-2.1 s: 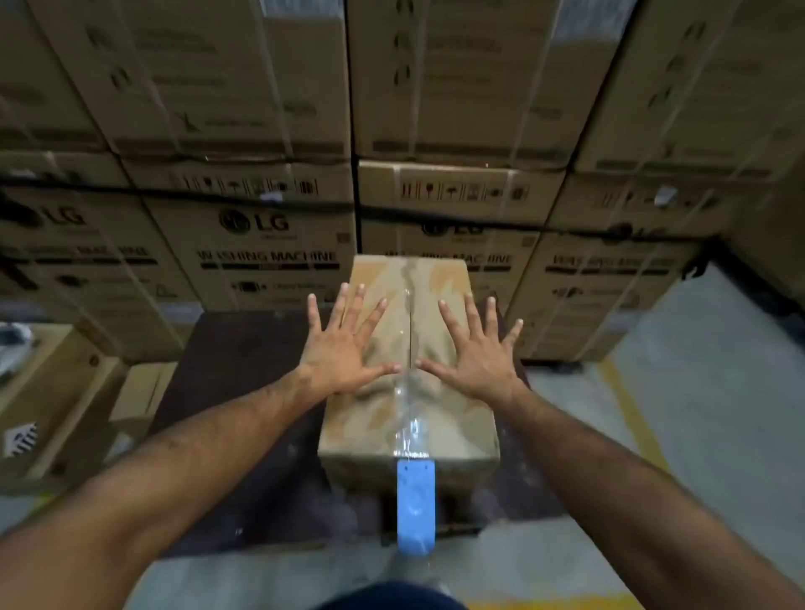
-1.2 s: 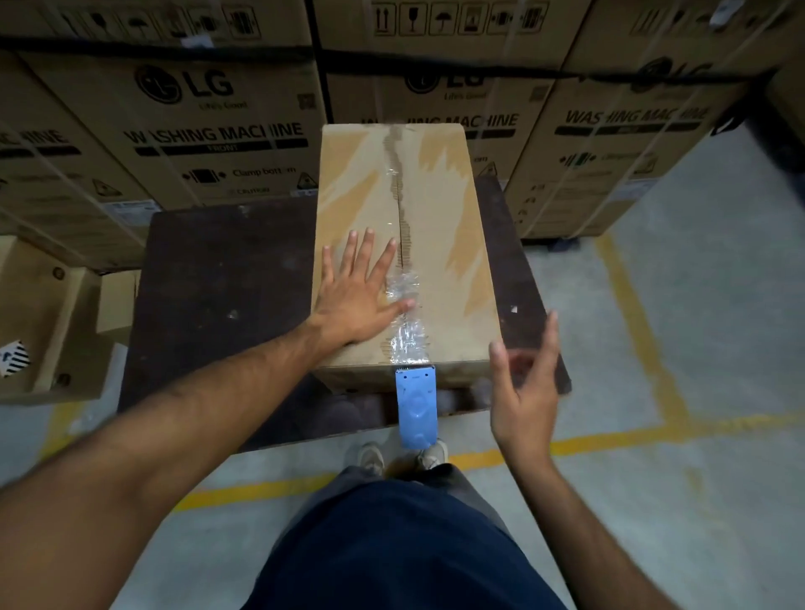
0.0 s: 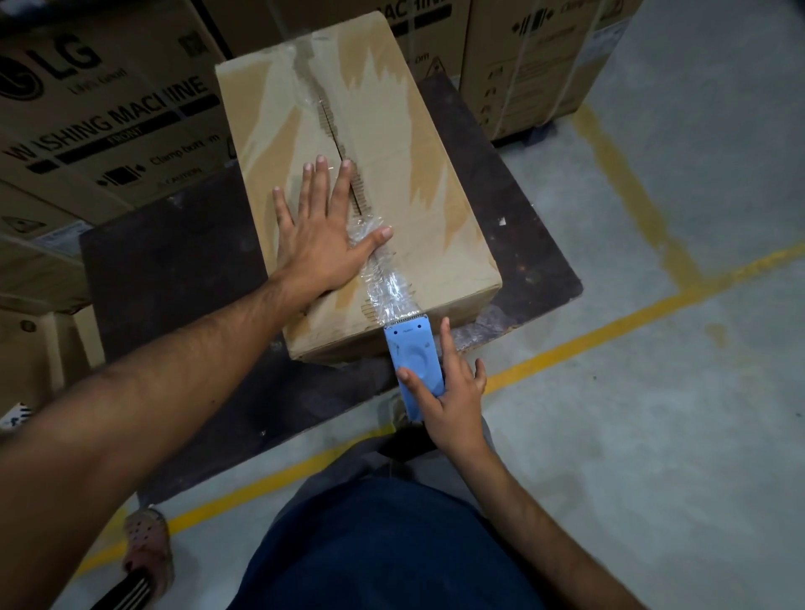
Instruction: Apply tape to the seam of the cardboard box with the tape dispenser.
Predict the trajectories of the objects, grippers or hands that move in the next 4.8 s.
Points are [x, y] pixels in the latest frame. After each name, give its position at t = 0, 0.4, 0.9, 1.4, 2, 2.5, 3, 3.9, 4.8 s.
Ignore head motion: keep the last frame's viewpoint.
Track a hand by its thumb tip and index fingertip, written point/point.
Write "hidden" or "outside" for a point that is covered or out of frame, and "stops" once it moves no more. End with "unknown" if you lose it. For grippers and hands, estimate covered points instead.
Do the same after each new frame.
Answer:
blue tape dispenser with clear tape roll: [416, 365] [421, 372] [431, 391] [434, 404] [413, 382] hidden hidden [431, 346] [371, 295]
left hand: [386, 225]/[341, 160] [388, 227]/[341, 161] [388, 227]/[344, 163] [388, 227]/[343, 161] [380, 217]/[338, 161] [385, 277]/[371, 204] [411, 324]/[386, 234] [402, 305]/[372, 223] [376, 324]/[377, 274]
right hand: [410, 364]/[453, 318] [423, 374]/[463, 330] [434, 389]/[470, 351] [434, 381]/[458, 351] [421, 381]/[450, 333] unknown

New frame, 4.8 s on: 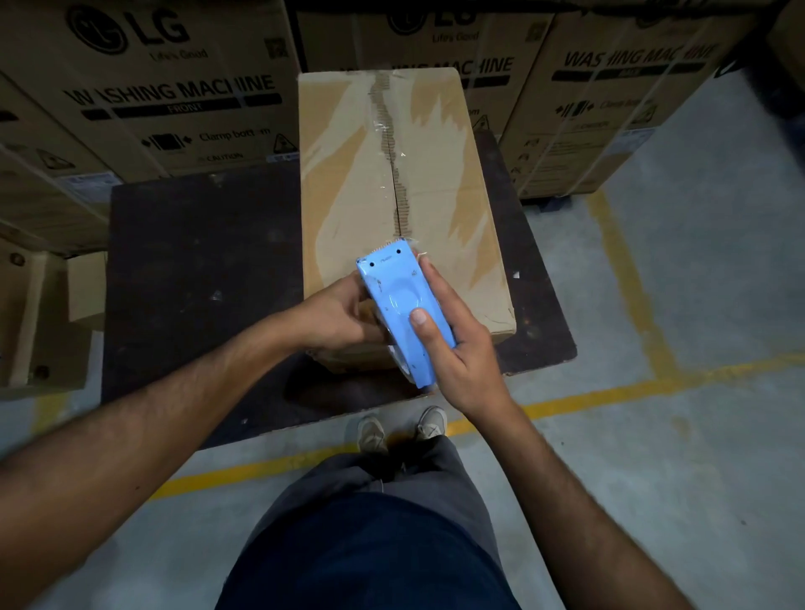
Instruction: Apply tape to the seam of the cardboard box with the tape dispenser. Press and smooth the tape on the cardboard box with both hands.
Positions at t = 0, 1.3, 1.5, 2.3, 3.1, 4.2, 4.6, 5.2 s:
blue tape dispenser with clear tape roll: [406, 312] [400, 235] [395, 234] [397, 249] [404, 253] [397, 239] [395, 235] [389, 216]
left hand: [400, 339]/[409, 294] [378, 236]/[378, 252] [376, 243]/[392, 244] [408, 240]/[400, 278] [411, 231]/[399, 279] [414, 263]/[405, 275] [413, 263]/[409, 261] [355, 182]/[360, 207]
right hand: [418, 308]/[423, 259] [419, 239]/[438, 170] [414, 235]/[435, 163] [385, 193]/[384, 168] [391, 197]/[389, 198] [375, 158]/[386, 164] [374, 149]/[384, 153] [371, 143]/[378, 143]

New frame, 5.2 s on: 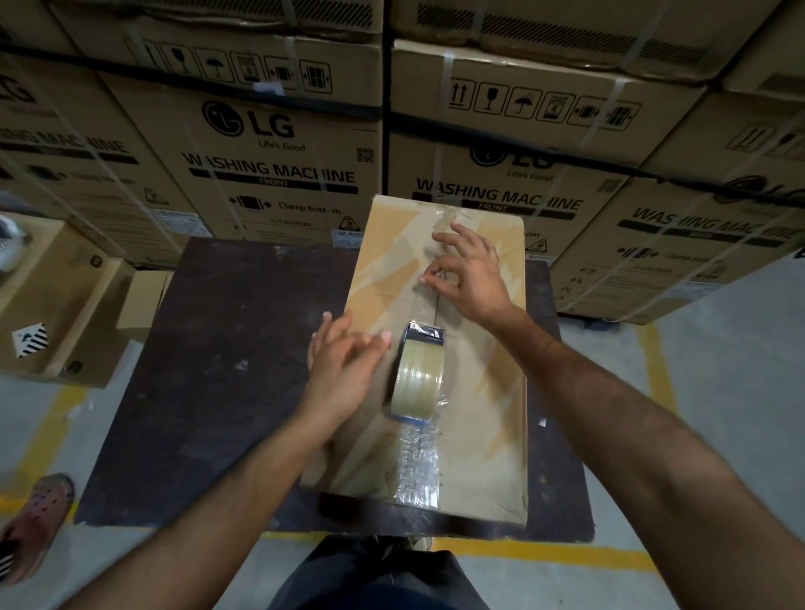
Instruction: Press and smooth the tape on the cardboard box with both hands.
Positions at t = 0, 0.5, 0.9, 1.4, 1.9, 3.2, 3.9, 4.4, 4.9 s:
blue tape dispenser with clear tape roll: [418, 374] [418, 374] [418, 374] [418, 374] [418, 374] [418, 374] [418, 355] [585, 380] [533, 429]
left hand: [393, 339]/[392, 356] [426, 292]/[427, 295] [424, 292]/[428, 291] [425, 291]/[426, 288] [399, 302]/[410, 285] [390, 306]/[415, 263] [386, 348]/[379, 305] [401, 375]/[390, 330] [400, 375]/[391, 327]
right hand: [423, 280]/[430, 279] [424, 278]/[431, 277] [423, 296]/[426, 292] [424, 300]/[432, 293] [439, 299]/[441, 292] [446, 301]/[439, 284] [403, 363]/[396, 307] [592, 383]/[593, 321] [529, 462]/[519, 417]

